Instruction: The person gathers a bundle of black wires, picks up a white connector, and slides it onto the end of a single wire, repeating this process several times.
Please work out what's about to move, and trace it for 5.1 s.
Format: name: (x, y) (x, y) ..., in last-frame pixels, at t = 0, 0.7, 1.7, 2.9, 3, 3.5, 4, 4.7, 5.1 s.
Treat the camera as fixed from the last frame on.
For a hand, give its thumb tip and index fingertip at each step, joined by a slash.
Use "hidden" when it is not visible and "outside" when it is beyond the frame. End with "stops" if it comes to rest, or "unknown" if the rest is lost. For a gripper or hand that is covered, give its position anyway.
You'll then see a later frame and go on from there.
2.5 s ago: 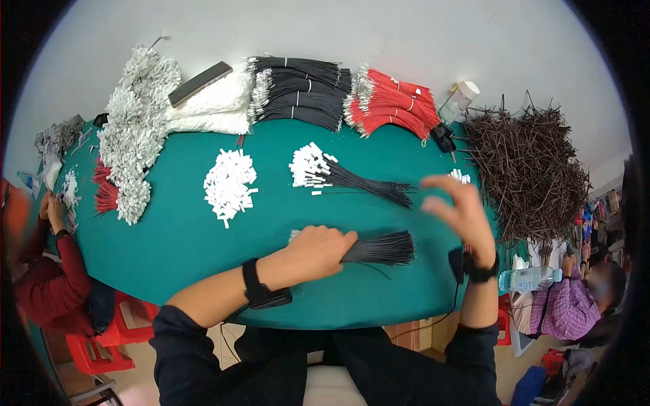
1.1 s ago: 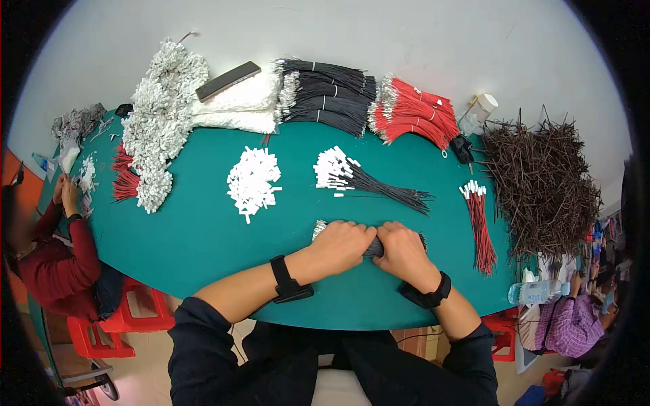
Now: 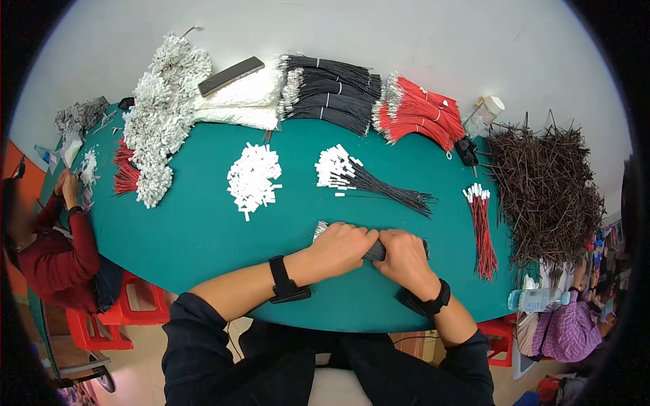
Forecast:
pile of loose white connectors: (254, 179) (254, 179) (271, 201) (257, 204) stops
small white connector: hidden hidden hidden (333, 206) (340, 202) (336, 208) (333, 203) (340, 214) (345, 218)
left hand: (356, 258)/(362, 241) (353, 271)/(366, 237) (279, 205)/(278, 187) (325, 212)/(325, 207) (338, 209)/(340, 204) (329, 202)/(332, 194) (323, 200)/(325, 198) (333, 212)/(338, 208) (336, 216)/(342, 211)
right hand: (381, 256)/(383, 245) (376, 271)/(376, 239) (354, 273)/(355, 229) (353, 256)/(359, 238) (355, 255)/(359, 238) (352, 241)/(355, 240) (354, 238)/(355, 234) (374, 226)/(376, 220) (371, 227)/(371, 220)

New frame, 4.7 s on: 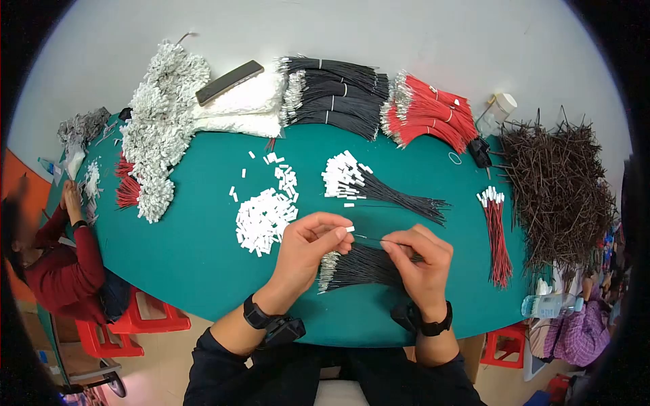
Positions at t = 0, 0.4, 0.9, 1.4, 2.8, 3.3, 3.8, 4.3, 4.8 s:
small white connector: (349, 229) (355, 233) (357, 234) (356, 237) (362, 247) (359, 235) (359, 210) stops
single black wire: (391, 242) (395, 244) (397, 242) (398, 244) (395, 250) (394, 237) (388, 222) stops
single black wire: hidden hidden hidden hidden hidden hidden hidden (380, 253) (400, 246)
left hand: (342, 229)/(347, 224) (345, 233)/(351, 226) (350, 237)/(355, 226) (350, 241)/(353, 230) (355, 249)/(358, 243) (354, 241)/(355, 226) (296, 201)/(294, 192) (300, 202)/(300, 197) (348, 232)/(354, 226)
right hand: (386, 243)/(388, 237) (382, 244)/(382, 237) (388, 242)/(390, 236) (386, 243)/(392, 241) (379, 250)/(382, 245) (386, 239)/(386, 230) (369, 259)/(371, 252) (371, 257)/(373, 253) (387, 247)/(393, 240)

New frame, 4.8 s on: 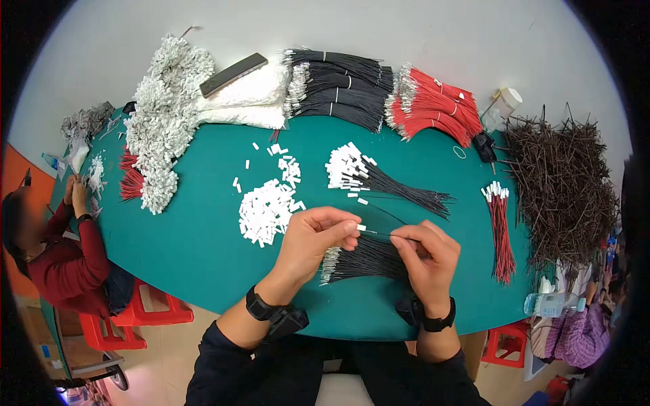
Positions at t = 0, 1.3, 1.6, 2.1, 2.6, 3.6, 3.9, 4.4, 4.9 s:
small white connector: (361, 227) (361, 232) (360, 231) (364, 238) (364, 237) (367, 242) (366, 246) (366, 245) (363, 211)
single black wire: (402, 238) (403, 239) (402, 241) (401, 240) (401, 241) (399, 244) (400, 246) (398, 245) (396, 215)
left hand: (350, 222)/(356, 217) (356, 236)/(357, 224) (356, 237)/(357, 226) (358, 242)/(359, 232) (356, 242)/(357, 232) (359, 245)/(361, 238) (357, 249)/(361, 240) (356, 248)/(360, 240) (322, 194)/(324, 176)
right hand: (390, 238)/(396, 231) (392, 236)/(398, 235) (390, 239)/(396, 237) (389, 238)/(394, 236) (384, 240)/(387, 239) (382, 244)/(386, 239) (378, 248)/(381, 244) (377, 249)/(379, 241) (396, 230)/(397, 218)

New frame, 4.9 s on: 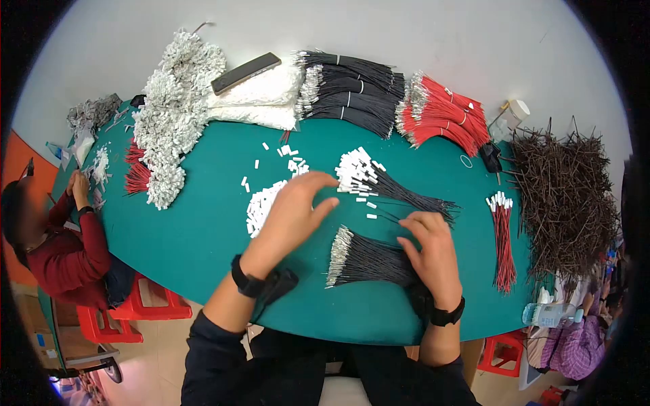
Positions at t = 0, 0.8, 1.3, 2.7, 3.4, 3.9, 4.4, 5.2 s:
pile of loose white connectors: (264, 207) (285, 226) (277, 226) stops
small white connector: hidden hidden hidden (377, 197) (370, 230) (370, 231) (371, 233) (375, 240)
single black wire: hidden hidden hidden (428, 211) (412, 242) (411, 243) stops
left hand: (333, 198)/(335, 180) (314, 222)/(317, 212) (270, 156)/(274, 149) (376, 207)/(384, 192) (364, 236)/(375, 222) (365, 237)/(376, 223) (365, 239)/(375, 226) (367, 244)/(378, 233)
right hand: (403, 237)/(406, 224) (373, 262)/(375, 250) (374, 261)/(376, 251) (416, 211)/(418, 202) (401, 241)/(406, 238) (399, 243)/(403, 238) stops

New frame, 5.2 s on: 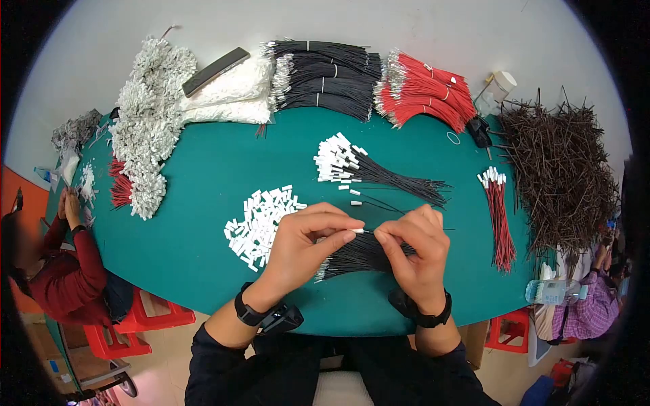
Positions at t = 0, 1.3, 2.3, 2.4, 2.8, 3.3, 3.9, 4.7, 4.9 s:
small white connector: (357, 230) (361, 234) (342, 188) stops
single black wire: (394, 234) (394, 236) (380, 190) (380, 190) (380, 190) hidden hidden hidden hidden
single black wire: hidden hidden (370, 247) (372, 250) (382, 235) (394, 230) stops
left hand: (349, 235)/(359, 223) (353, 240)/(360, 228) (301, 232)/(301, 231) (300, 232)/(301, 232) (309, 231)/(311, 227) (344, 228)/(351, 215) (343, 227)/(353, 215) (344, 229)/(348, 216) (345, 232)/(348, 219)
right hand: (380, 233)/(385, 231) (375, 235)/(378, 232) (361, 244)/(364, 246) (364, 245)/(365, 246) (374, 239)/(373, 231) (382, 232)/(384, 223) (380, 230)/(384, 225) (380, 231)/(386, 231) (379, 233)/(384, 231)

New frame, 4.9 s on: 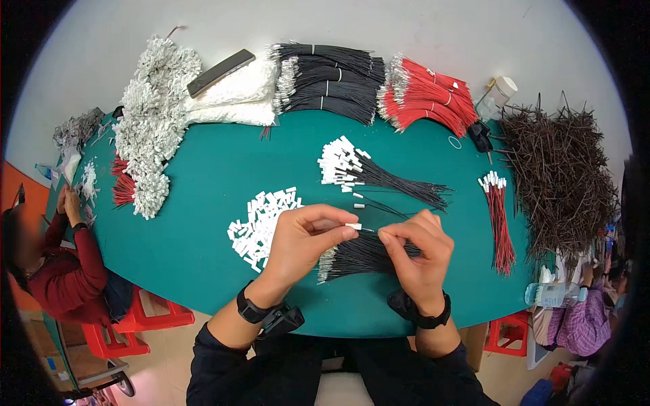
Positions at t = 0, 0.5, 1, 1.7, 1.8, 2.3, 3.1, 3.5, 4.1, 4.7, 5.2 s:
small white connector: (353, 226) (361, 232) (363, 236) hidden hidden hidden hidden hidden hidden hidden hidden
single black wire: (396, 235) (397, 236) (397, 238) (388, 205) (388, 205) hidden hidden hidden hidden hidden hidden
small white connector: hidden hidden hidden hidden hidden (330, 217) (354, 221) (355, 222) (354, 223) (357, 228) (361, 234)
single black wire: hidden hidden hidden hidden hidden (369, 243) (396, 231) (396, 231) (397, 231) (395, 233) (397, 237)
left hand: (350, 233)/(352, 221) (353, 238)/(355, 229) (355, 242)/(358, 231) (304, 253)/(306, 246) (304, 252)/(305, 247) (331, 228)/(332, 221) (344, 221)/(349, 215) (347, 224)/(352, 215) (348, 228)/(349, 215) (351, 234)/(356, 223) (353, 238)/(355, 230)
right hand: (383, 235)/(388, 232) (379, 237)/(382, 234) (375, 237)/(378, 236) (359, 257)/(364, 248) (357, 256)/(364, 249) (363, 247)/(365, 246) (385, 233)/(386, 227) (384, 232)/(386, 228) (387, 232)/(389, 226) (381, 235)/(383, 231) (380, 239)/(382, 235)

